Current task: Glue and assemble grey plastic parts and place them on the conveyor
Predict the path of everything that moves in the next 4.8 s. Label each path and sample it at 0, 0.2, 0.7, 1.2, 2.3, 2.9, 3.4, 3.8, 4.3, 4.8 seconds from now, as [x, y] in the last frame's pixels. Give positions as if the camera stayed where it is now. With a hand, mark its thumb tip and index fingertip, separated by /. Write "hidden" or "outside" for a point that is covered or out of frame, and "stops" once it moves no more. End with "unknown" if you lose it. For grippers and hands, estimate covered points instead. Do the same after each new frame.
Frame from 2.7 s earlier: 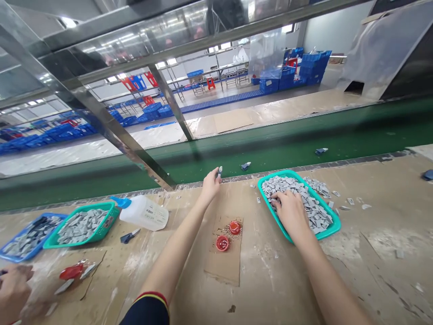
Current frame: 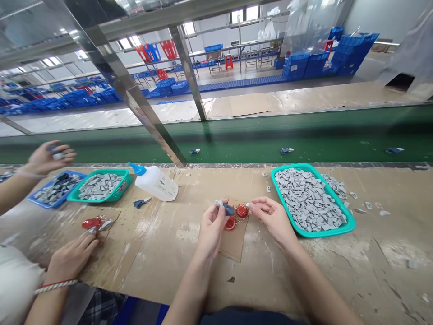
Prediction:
dark blue-grey plastic part with pale tip: [227, 209] [234, 208] [241, 210] [226, 193] [194, 155] stops
dark blue-grey plastic part with pale tip: [287, 150] [287, 150] [287, 150] [287, 150] [244, 152] [233, 151] [214, 205] [229, 207] [240, 204] [226, 181]
small light grey plastic piece: [248, 205] [244, 210] [245, 216] hidden hidden hidden hidden hidden hidden hidden
left hand: [225, 207]/[227, 200] [233, 209]/[232, 198] [242, 215]/[241, 203] [228, 197]/[222, 184] [242, 154]/[242, 147] [238, 156]/[237, 150] [228, 206]/[224, 197] [241, 211]/[237, 201] [248, 216]/[245, 200] [224, 187]/[223, 179]
right hand: [250, 205]/[253, 204] [248, 209]/[253, 206] [246, 215]/[250, 211] [266, 186]/[262, 185] [248, 201]/[250, 202] [243, 208]/[245, 210] [249, 207]/[250, 206] [247, 209]/[251, 206] [246, 210]/[249, 210] [288, 192]/[281, 190]

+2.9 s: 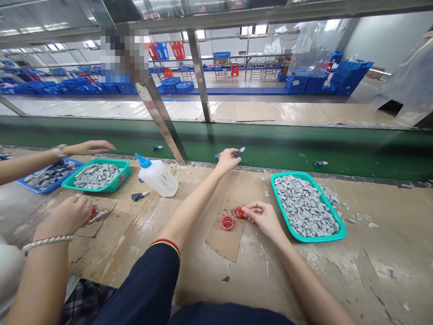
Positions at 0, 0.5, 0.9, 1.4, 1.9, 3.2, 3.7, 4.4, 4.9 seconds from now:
dark blue-grey plastic part with pale tip: [239, 153] [228, 197] [244, 198] [254, 196] [239, 177] [218, 151] stops
dark blue-grey plastic part with pale tip: [321, 163] [321, 163] [321, 163] [321, 163] [321, 163] [262, 153] [208, 192] [235, 208] [249, 201]
left hand: [241, 159]/[241, 154] [230, 205]/[227, 196] [243, 210]/[239, 200] [249, 216]/[247, 201] [227, 187]/[227, 179] [262, 158]/[265, 153] [212, 205]/[206, 198] [237, 218]/[233, 209] [247, 220]/[242, 201]
right hand: [244, 209]/[245, 211] [251, 207]/[251, 206] [249, 209]/[253, 206] [249, 210]/[251, 211] [287, 198]/[280, 195] [244, 210]/[246, 212] [249, 209]/[248, 212] [244, 216]/[243, 220] [248, 212]/[246, 215]

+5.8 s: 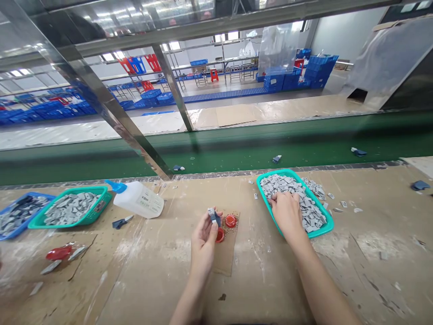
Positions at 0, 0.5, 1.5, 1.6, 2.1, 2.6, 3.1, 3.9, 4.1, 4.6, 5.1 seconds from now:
dark blue-grey plastic part with pale tip: [214, 217] [205, 225] [181, 199] [189, 186] [186, 167] [186, 167] [186, 167] [186, 167] [186, 167] hidden hidden
dark blue-grey plastic part with pale tip: [277, 158] [277, 158] [277, 158] [277, 158] [236, 161] [229, 181] [219, 224] [230, 218] [230, 216] [221, 219] [221, 210]
small light grey plastic piece: hidden hidden [231, 220] [232, 220] [231, 219] [248, 206] [231, 224] [236, 221] [234, 220] hidden hidden
left hand: [218, 222]/[214, 209] [214, 225]/[209, 212] [205, 193]/[205, 183] [205, 183]/[207, 173] [240, 161]/[238, 157] [232, 182]/[231, 176] [224, 222]/[221, 211] [236, 226]/[232, 209] [236, 222]/[232, 204] [227, 218]/[230, 211] [222, 216]/[223, 203]
right hand: [272, 199]/[273, 200] [272, 199]/[269, 199] [230, 220]/[236, 218] [231, 220]/[237, 218] [233, 218]/[238, 216] [250, 205]/[256, 202] [236, 222]/[243, 215] [237, 222]/[239, 225] [237, 217]/[236, 224] [271, 197]/[270, 195] [278, 205]/[277, 204]

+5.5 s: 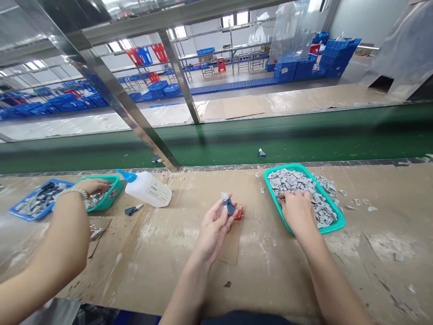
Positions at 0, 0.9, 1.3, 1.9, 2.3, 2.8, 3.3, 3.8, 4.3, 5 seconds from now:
dark blue-grey plastic part with pale tip: [228, 204] [225, 154] [225, 154] [225, 154] [225, 154] [225, 154] [225, 154] [225, 154] hidden hidden
dark blue-grey plastic part with pale tip: [262, 153] [248, 152] [245, 151] [210, 200] [203, 211] [202, 215] [204, 217] [216, 219] [222, 222] [225, 214]
small light grey plastic piece: hidden hidden hidden hidden hidden [273, 181] [237, 213] [239, 212] [231, 224] hidden
left hand: [228, 208]/[231, 195] [253, 153]/[249, 151] [248, 153]/[247, 150] [210, 203]/[208, 192] [209, 213]/[202, 206] [206, 218]/[200, 210] [209, 222]/[205, 213] [222, 223]/[214, 217] [230, 229]/[222, 220] [228, 222]/[224, 206]
right hand: [282, 199]/[281, 199] [283, 200]/[277, 195] [281, 198]/[279, 198] [279, 181]/[278, 180] [278, 184]/[281, 182] [272, 184]/[272, 182] [238, 213]/[242, 215] [240, 214]/[243, 217] [232, 223]/[236, 226] [263, 201]/[260, 201]

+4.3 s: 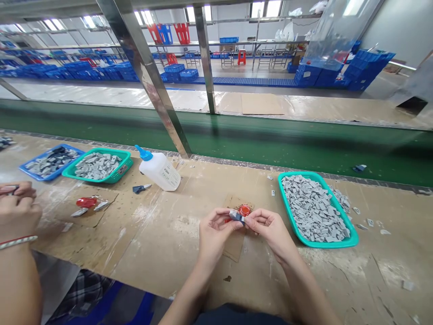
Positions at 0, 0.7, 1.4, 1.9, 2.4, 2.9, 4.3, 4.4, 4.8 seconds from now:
dark blue-grey plastic part with pale tip: [237, 216] [258, 203] [238, 203] [222, 190] [229, 151] [200, 139] stops
small light grey plastic piece: hidden hidden hidden hidden [272, 205] [253, 210] [246, 208] [246, 208] [249, 205]
left hand: [242, 224]/[234, 214] [242, 217]/[237, 200] [227, 211]/[221, 198] [214, 196]/[209, 184] [230, 156]/[226, 153] [229, 158]/[230, 156] stops
right hand: [246, 218]/[247, 223] [280, 203]/[275, 202] [298, 201]/[295, 198] [292, 198]/[291, 196] [274, 205]/[280, 205] [254, 211]/[257, 205] [249, 209]/[249, 210] [249, 209]/[249, 211] [253, 206]/[252, 209]

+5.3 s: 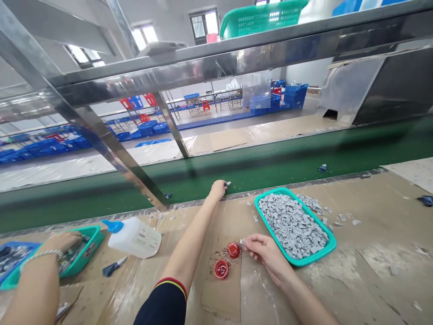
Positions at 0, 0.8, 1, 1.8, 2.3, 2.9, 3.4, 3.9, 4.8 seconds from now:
dark blue-grey plastic part with pale tip: [226, 185] [225, 248] [230, 247] [240, 241] [206, 201] [202, 193] hidden hidden [177, 210]
left hand: [229, 178]/[228, 175] [237, 249]/[232, 237] [240, 251]/[235, 238] [246, 251]/[240, 228] [206, 199]/[204, 191] [214, 195]/[212, 186] unknown
right hand: [245, 240]/[245, 245] [249, 246]/[251, 251] [248, 248]/[250, 250] [249, 243]/[252, 251] [279, 228]/[274, 228] [279, 230]/[280, 233] unknown

